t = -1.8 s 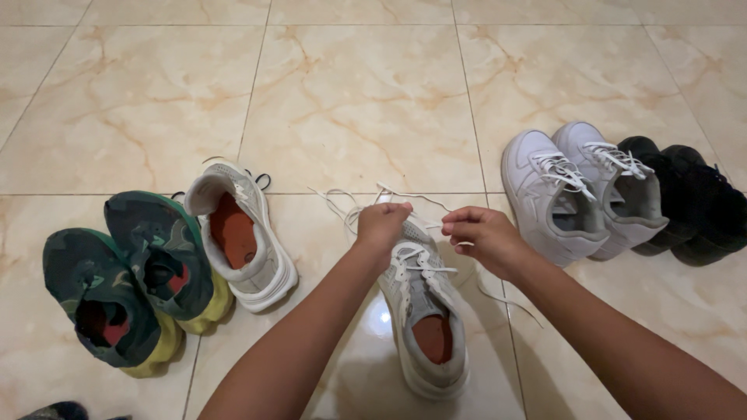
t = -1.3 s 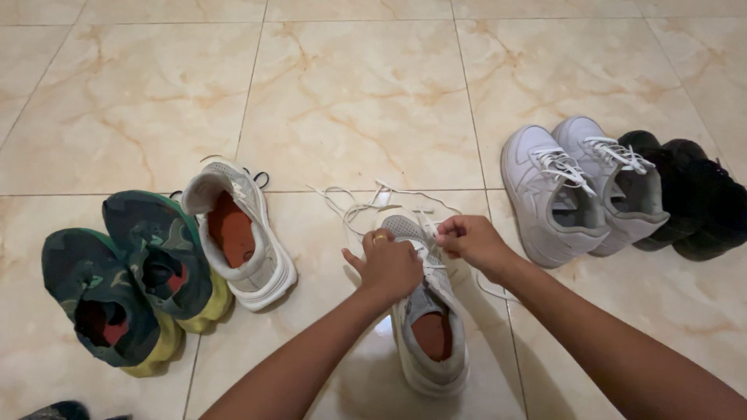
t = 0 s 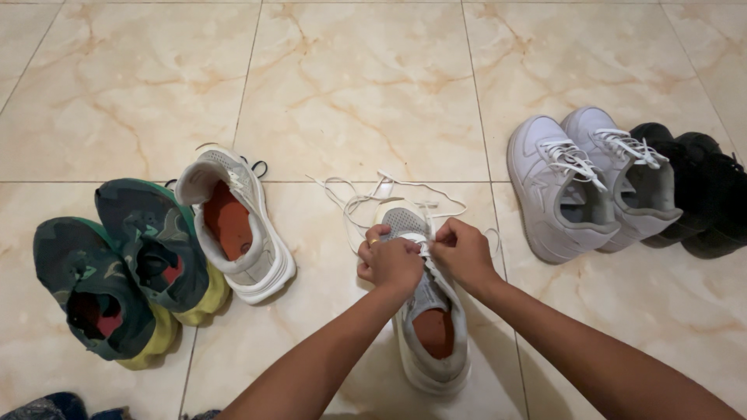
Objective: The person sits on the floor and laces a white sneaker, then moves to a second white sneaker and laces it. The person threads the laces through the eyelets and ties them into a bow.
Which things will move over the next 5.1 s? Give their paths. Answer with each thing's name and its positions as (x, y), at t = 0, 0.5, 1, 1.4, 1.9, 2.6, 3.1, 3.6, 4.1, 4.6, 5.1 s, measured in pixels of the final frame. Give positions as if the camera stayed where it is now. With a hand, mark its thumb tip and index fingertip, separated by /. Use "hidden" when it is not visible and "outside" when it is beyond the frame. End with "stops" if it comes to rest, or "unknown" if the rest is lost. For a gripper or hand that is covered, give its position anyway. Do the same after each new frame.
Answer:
white and grey mesh sneaker with orange insole: (426, 301) (427, 300) (422, 302) (412, 300) (415, 304) (417, 301) (410, 298) (415, 296) (405, 295) (411, 283) (412, 279)
white sneaker shoelace: (425, 249) (426, 248) (426, 247) (426, 247) (399, 248) (409, 244) (405, 244) (404, 246) (400, 243) (391, 239) (400, 233)
left hand: (415, 257)/(420, 254) (422, 257)/(423, 251) (422, 261)/(419, 259) (421, 255)/(412, 258) (369, 207)/(391, 218) (405, 256)/(394, 263) (413, 275)/(404, 258) (389, 261)/(377, 244) (381, 259)/(378, 249) (306, 253)/(299, 249) (384, 240)/(375, 227)
right hand: (433, 246)/(439, 244) (427, 248)/(436, 250) (430, 261)/(431, 245) (419, 272)/(426, 245) (418, 261)/(417, 246) (415, 181)/(412, 193) (371, 193)/(360, 176) (397, 176)/(398, 158) (401, 275)/(407, 235) (424, 269)/(438, 236) (420, 276)/(444, 212)

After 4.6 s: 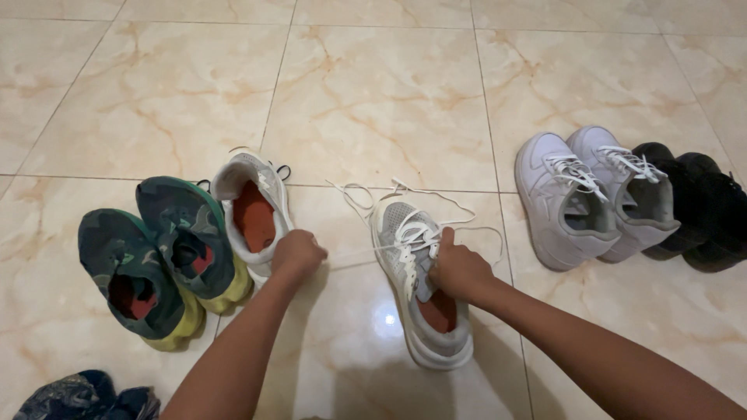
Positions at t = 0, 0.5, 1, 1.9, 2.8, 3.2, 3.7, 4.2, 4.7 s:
white sneaker shoelace: (404, 243) (414, 235) (419, 232) (422, 234) (417, 238) (416, 241) (421, 241) stops
left hand: (323, 253)/(316, 249) (398, 242)/(390, 229) (394, 244)/(391, 242) (397, 228)/(409, 229) (372, 251)/(364, 246) (383, 265)/(371, 261) (436, 267)/(402, 239) (433, 262)/(401, 233) (400, 256)/(388, 231)
right hand: (436, 270)/(450, 240) (432, 277)/(456, 217) (433, 274)/(464, 218) (433, 279)/(469, 223) (435, 275)/(471, 221) (428, 269)/(467, 226) (431, 238)/(434, 238) (430, 257)/(434, 218) (437, 249)/(444, 220)

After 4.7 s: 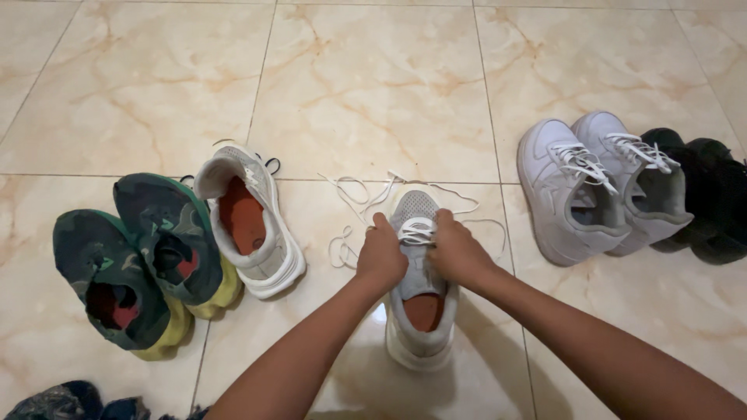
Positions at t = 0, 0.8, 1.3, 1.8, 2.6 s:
white sneaker shoelace: (417, 233) (420, 237) (421, 236) (433, 230) (444, 218)
left hand: (395, 255)/(383, 229) (394, 238)/(388, 245) (375, 228)/(373, 238) (419, 226)/(414, 202) (441, 198)/(432, 213)
right hand: (435, 248)/(442, 217) (454, 238)/(449, 243) (467, 236)/(466, 243) (486, 204)/(479, 213) (480, 191)/(475, 202)

